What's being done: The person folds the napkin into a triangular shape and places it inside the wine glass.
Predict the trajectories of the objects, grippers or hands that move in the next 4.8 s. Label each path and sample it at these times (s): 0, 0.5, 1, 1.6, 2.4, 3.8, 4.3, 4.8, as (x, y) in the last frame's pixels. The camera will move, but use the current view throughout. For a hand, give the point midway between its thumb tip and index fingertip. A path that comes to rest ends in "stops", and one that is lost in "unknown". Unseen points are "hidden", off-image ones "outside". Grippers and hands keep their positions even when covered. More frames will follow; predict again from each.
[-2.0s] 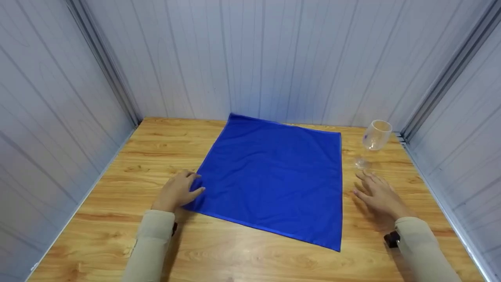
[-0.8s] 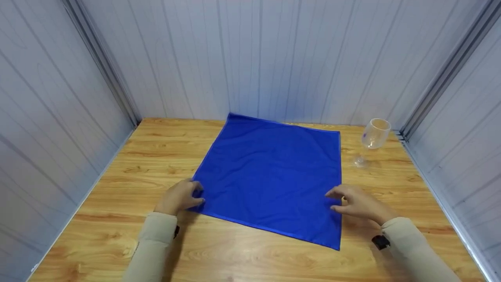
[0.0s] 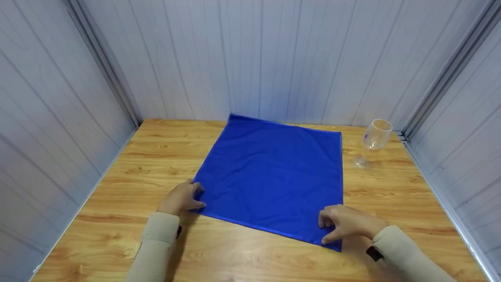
left hand: (201, 197) (201, 198) (201, 198) (202, 198) (201, 198) (206, 194) (207, 194) (207, 186)
right hand: (320, 235) (321, 240) (326, 235) (321, 222) (310, 190) (291, 178) (293, 181) (292, 184)

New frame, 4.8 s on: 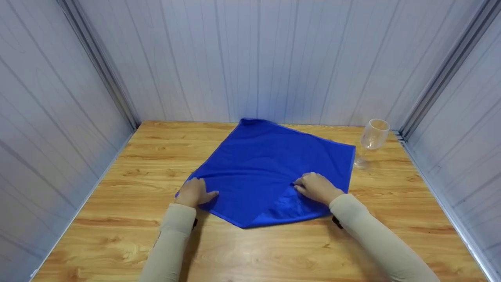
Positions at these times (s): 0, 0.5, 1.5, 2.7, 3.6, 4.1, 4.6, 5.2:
right hand: (291, 185) (293, 187) (293, 197) (286, 187) (282, 174) (292, 176) (291, 165) (291, 171)

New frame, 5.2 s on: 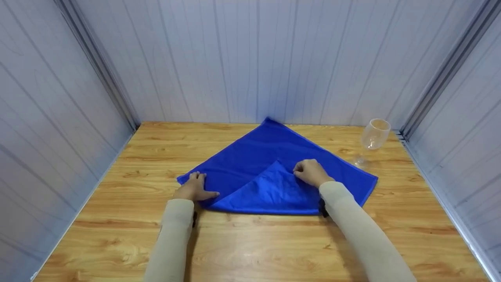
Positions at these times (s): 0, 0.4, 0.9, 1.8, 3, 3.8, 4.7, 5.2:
blue cloth napkin: (276, 175) (278, 180) (280, 186) (281, 193) (281, 186) (281, 188) (282, 195) (282, 195)
left hand: (209, 182) (209, 188) (210, 192) (211, 196) (205, 190) (203, 190) (201, 201) (202, 200)
right hand: (291, 172) (293, 177) (297, 183) (299, 190) (297, 162) (298, 173) (300, 180) (300, 179)

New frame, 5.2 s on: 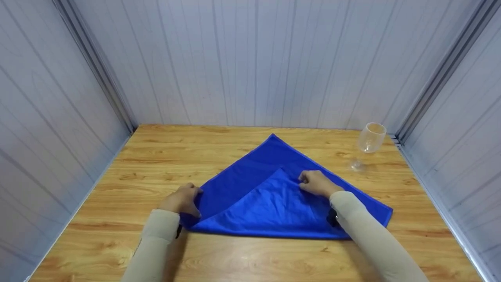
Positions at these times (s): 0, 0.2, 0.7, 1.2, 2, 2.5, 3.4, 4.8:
right hand: (297, 182) (297, 181) (294, 170) (296, 159) (303, 171) (303, 163) (307, 170) (311, 176)

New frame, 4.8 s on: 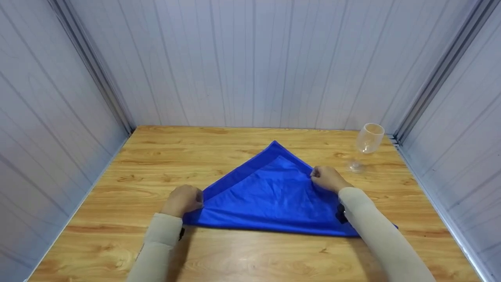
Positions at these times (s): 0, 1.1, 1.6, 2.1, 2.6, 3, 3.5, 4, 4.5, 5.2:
left hand: (199, 204) (202, 194) (199, 196) (200, 191) (202, 192) (199, 191) (198, 189) (194, 191) (202, 188) (238, 198)
right hand: (310, 177) (310, 169) (313, 172) (313, 168) (314, 170) (321, 173) (317, 168) (316, 167) (316, 166) (310, 169)

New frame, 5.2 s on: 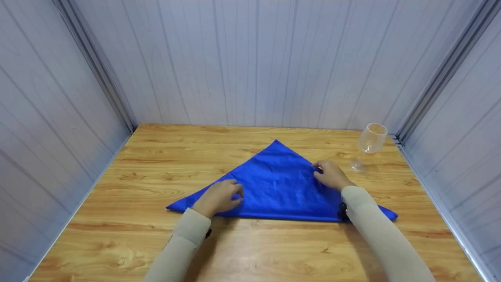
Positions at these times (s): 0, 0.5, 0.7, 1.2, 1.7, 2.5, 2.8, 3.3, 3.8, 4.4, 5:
blue cloth napkin: (279, 190) (279, 190) (279, 190) (279, 190) (279, 191) (280, 182) (281, 179) (283, 173) (284, 169) (286, 168) (289, 168)
left hand: (239, 197) (267, 213) (273, 216) (282, 216) (279, 217) (275, 204) (274, 199) (268, 192) (263, 187) (259, 186) (257, 186)

